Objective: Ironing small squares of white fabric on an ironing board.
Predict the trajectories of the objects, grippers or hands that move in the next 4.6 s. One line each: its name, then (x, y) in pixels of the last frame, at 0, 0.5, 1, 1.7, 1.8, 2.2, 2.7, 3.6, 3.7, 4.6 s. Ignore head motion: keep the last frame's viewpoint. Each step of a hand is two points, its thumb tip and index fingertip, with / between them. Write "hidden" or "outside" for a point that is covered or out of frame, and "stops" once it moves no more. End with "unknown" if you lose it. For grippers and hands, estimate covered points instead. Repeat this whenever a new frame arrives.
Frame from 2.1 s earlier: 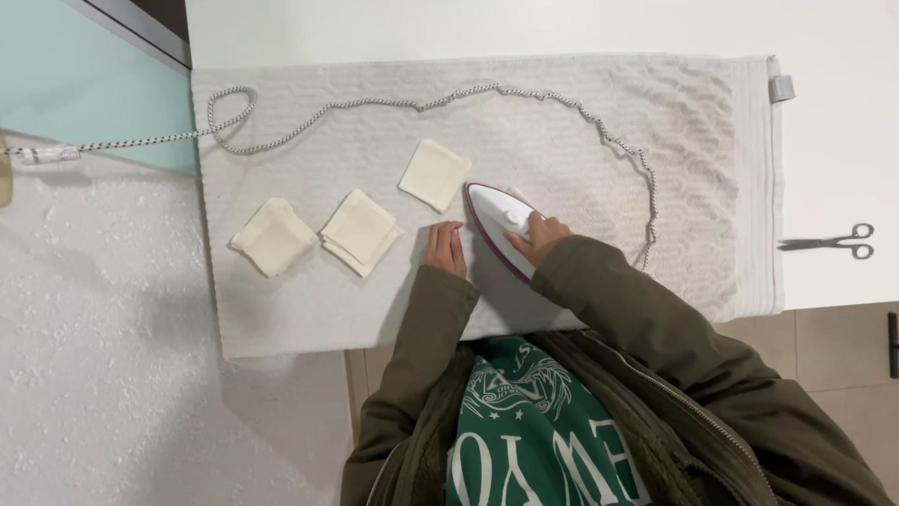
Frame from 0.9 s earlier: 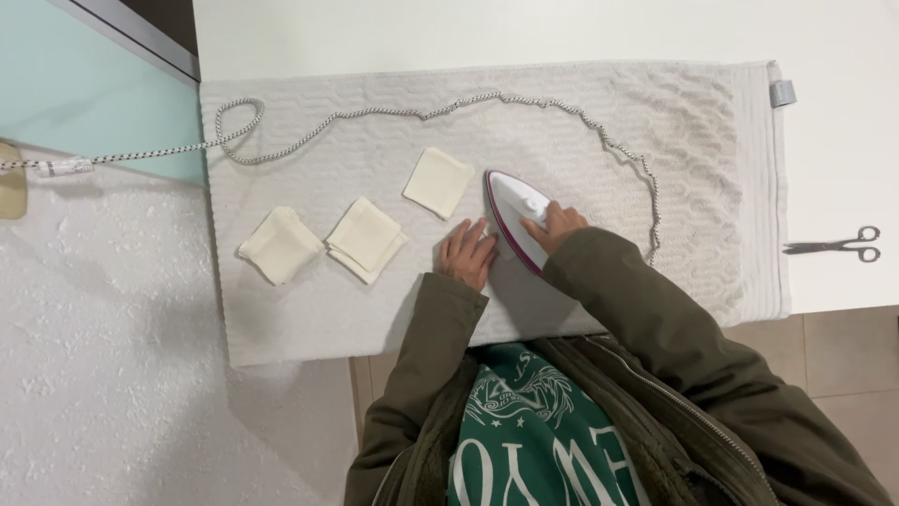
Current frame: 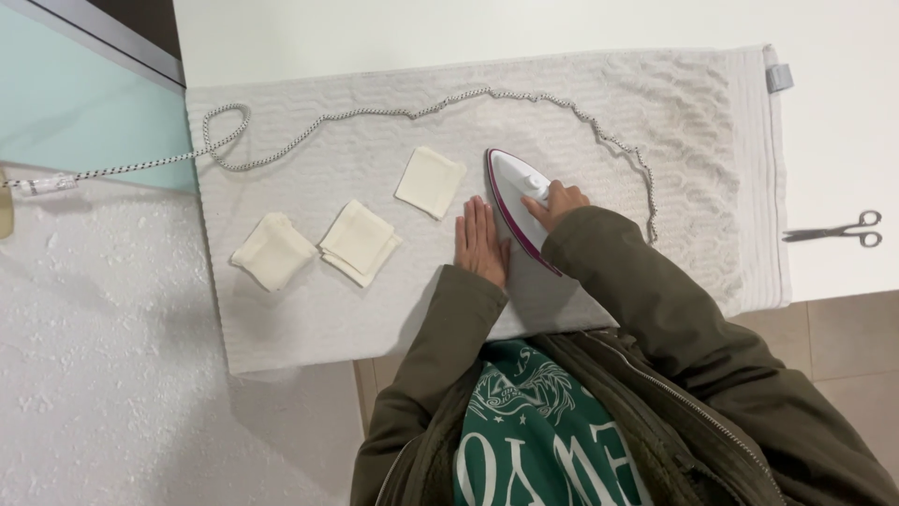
white and purple iron: (524, 198) (524, 195) (524, 198) (508, 216) (511, 222) (506, 229) (516, 219) (596, 203) (596, 202) (536, 213)
white fabric square: hidden hidden hidden hidden hidden hidden (487, 230) (514, 223) (514, 221) (515, 238)
left hand: (507, 240)/(484, 205) (507, 239)/(484, 205) (506, 239)/(485, 204) (439, 258)/(448, 234) (442, 261)/(448, 238) (443, 259)/(451, 238) (463, 251)/(462, 227) (499, 213)/(484, 195) (499, 206)/(486, 190) (500, 233)/(488, 211)
right hand: (524, 202)/(553, 199) (522, 199)/(552, 195) (521, 199)/(551, 196) (512, 228)/(538, 219) (512, 228)/(537, 217) (509, 241)/(537, 234) (517, 226)/(547, 220) (600, 203)/(626, 207) (600, 203)/(624, 207) (540, 222)/(566, 211)

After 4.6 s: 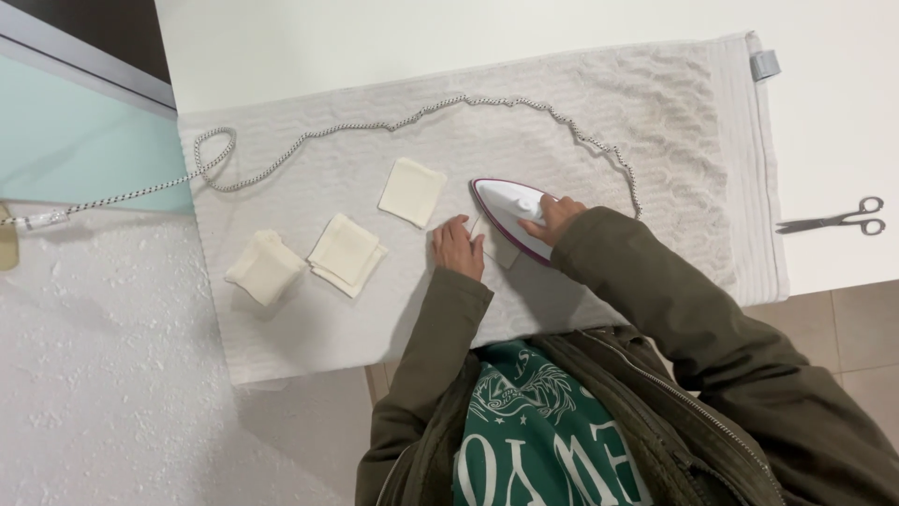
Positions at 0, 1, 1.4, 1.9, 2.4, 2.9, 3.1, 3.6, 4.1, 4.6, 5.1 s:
white and purple iron: (518, 216) (502, 234) (494, 234) (497, 235) (513, 221) (544, 202) (562, 188) stops
white fabric square: (496, 243) hidden hidden hidden (486, 243) (498, 234) (501, 231) (453, 192) (416, 195) stops
left hand: (482, 238)/(468, 217) (442, 242)/(438, 235) (442, 242)/(438, 235) (442, 241)/(439, 235) (479, 240)/(462, 237) (477, 236)/(464, 234) (479, 231)/(471, 231) (443, 203)/(437, 214) (403, 175)/(415, 168) (335, 243)/(324, 225) (336, 239)/(327, 240)
right hand: (522, 226)/(549, 213) (502, 243)/(528, 229) (499, 248)/(525, 233) (499, 246)/(526, 234) (514, 222)/(542, 210) (543, 200)/(572, 194) (559, 186)/(590, 183) stops

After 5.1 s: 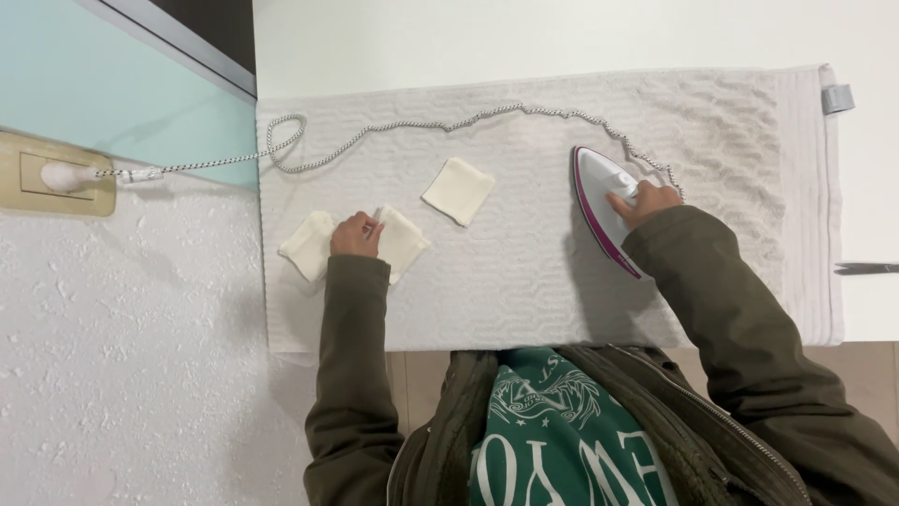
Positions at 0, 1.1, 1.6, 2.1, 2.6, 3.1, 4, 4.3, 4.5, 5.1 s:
white and purple iron: (608, 201) (607, 204) (625, 195) (564, 232) (554, 233) (545, 234) stops
white fabric square: (398, 242) (392, 237) (536, 233) (542, 251) (530, 249) hidden hidden hidden hidden hidden
left hand: (383, 226)/(374, 225) (409, 239)/(407, 233) (513, 227)/(511, 226) (524, 229)/(519, 229) (511, 237)/(506, 238) (497, 244)/(495, 242) stops
right hand: (607, 197)/(639, 201) (605, 199)/(637, 202) (622, 197)/(654, 196) (563, 238)/(590, 229) (556, 240)/(584, 232) (547, 242)/(577, 239) (539, 245)/(570, 238) (543, 246)/(573, 241) (541, 239)/(572, 234) (544, 238)/(574, 233)

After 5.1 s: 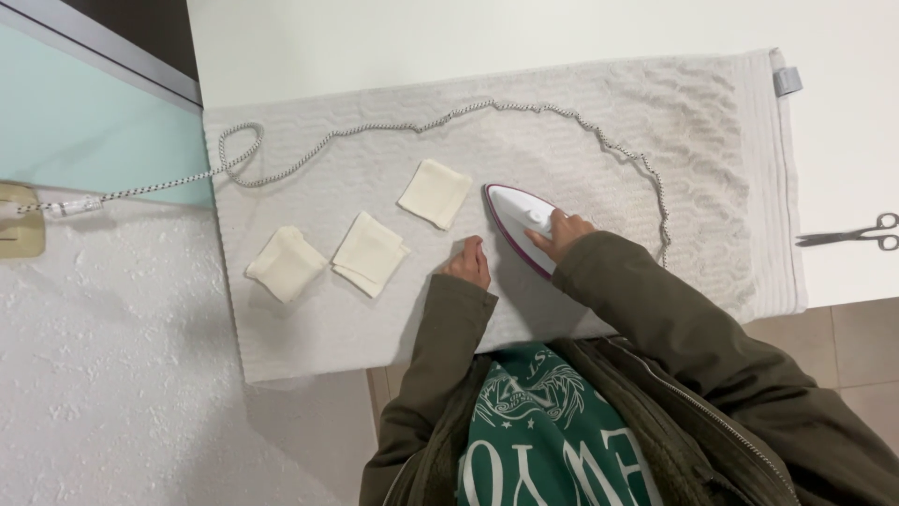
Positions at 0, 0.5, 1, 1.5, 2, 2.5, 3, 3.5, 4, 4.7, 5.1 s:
white and purple iron: (527, 226) (537, 219) (539, 214) (543, 214) (544, 211) (542, 207) (544, 205) (544, 207) (535, 224) (563, 219) (607, 215)
white fabric square: hidden (514, 250) (516, 248) (514, 248) (513, 246) (513, 245) (514, 245) (516, 245) (522, 242) (530, 236) (542, 234)
left hand: (479, 250)/(478, 242) (515, 274)/(518, 252) (521, 282)/(528, 264) (521, 279)/(527, 264) (523, 279)/(529, 264) (522, 278)/(529, 264) (522, 279)/(529, 265) (524, 278)/(531, 265) (508, 259)/(509, 246) (520, 228)/(512, 215) (526, 227)/(518, 222)
right hand: (529, 236)/(558, 228) (540, 226)/(569, 219) (540, 215)/(569, 207) (544, 217)/(573, 212) (546, 216)/(576, 212) (545, 212)/(576, 208) (546, 212)/(576, 207) (544, 211)/(573, 207) (534, 226)/(562, 216) (566, 226)/(596, 219) (608, 217)/(638, 216)

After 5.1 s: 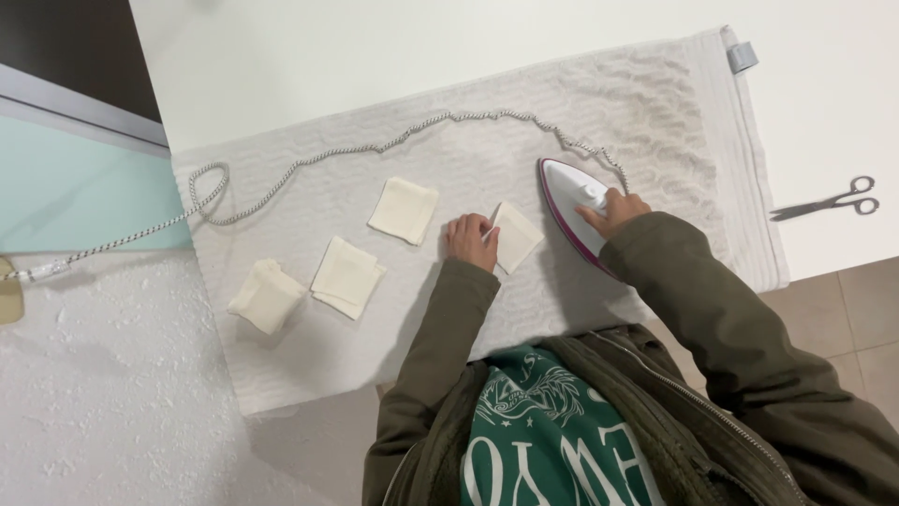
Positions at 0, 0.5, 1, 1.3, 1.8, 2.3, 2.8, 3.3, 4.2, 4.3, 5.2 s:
white and purple iron: (577, 209) (581, 202) (514, 225) (505, 223) (495, 223) (489, 230) (490, 234) (497, 228) (527, 217) (535, 217) (549, 205)
white fabric square: (514, 236) (483, 204) (492, 246) (492, 246) hidden hidden hidden hidden (483, 230) (487, 231) (462, 214)
left hand: (497, 231)/(488, 228) (495, 218)/(497, 200) (482, 258)/(481, 240) (474, 259)/(475, 242) (453, 259)/(453, 243) (453, 269)/(452, 249) (454, 272)/(454, 246) (461, 271)/(464, 243) (474, 235)/(457, 211) (474, 235)/(459, 210) (449, 217)/(447, 208)
right hand: (578, 212)/(609, 207) (580, 206)/(613, 202) (514, 231)/(541, 218) (505, 229)/(532, 217) (498, 233)/(525, 219) (493, 241)/(521, 227) (491, 243)/(519, 229) (497, 232)/(525, 217) (528, 221)/(558, 210) (534, 215)/(564, 206) (546, 202)/(574, 197)

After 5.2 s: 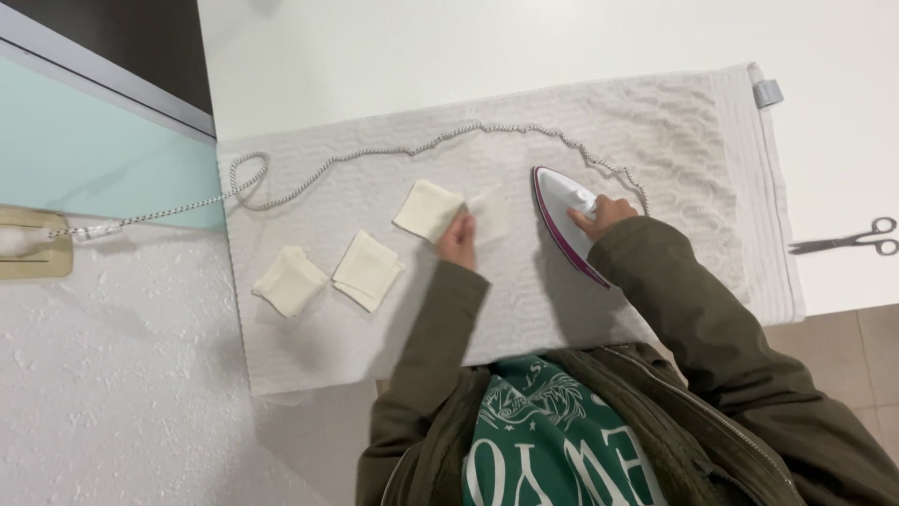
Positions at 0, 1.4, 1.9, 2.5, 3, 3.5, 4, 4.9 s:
white and purple iron: (570, 216) (573, 214) (570, 215) (573, 214) (584, 212) (599, 207) (550, 247) (533, 247)
white fabric square: (485, 218) (430, 205) stops
white fabric square: (367, 270) (367, 270) (367, 270) (368, 261) (375, 264) (533, 248) (527, 260) hidden
left hand: (472, 220)/(471, 212) (449, 235)/(442, 219) (434, 236)/(435, 218) (391, 275)/(385, 263) (377, 271)/(377, 257) (518, 258)/(512, 254) (510, 233)/(504, 238) (496, 287)/(491, 257)
right hand: (568, 213)/(596, 211) (571, 213)/(600, 211) (568, 214)/(598, 211) (571, 213)/(601, 213) (582, 210)/(614, 208) (599, 216)/(630, 213) (546, 252)/(575, 248) (532, 252)/(560, 251)

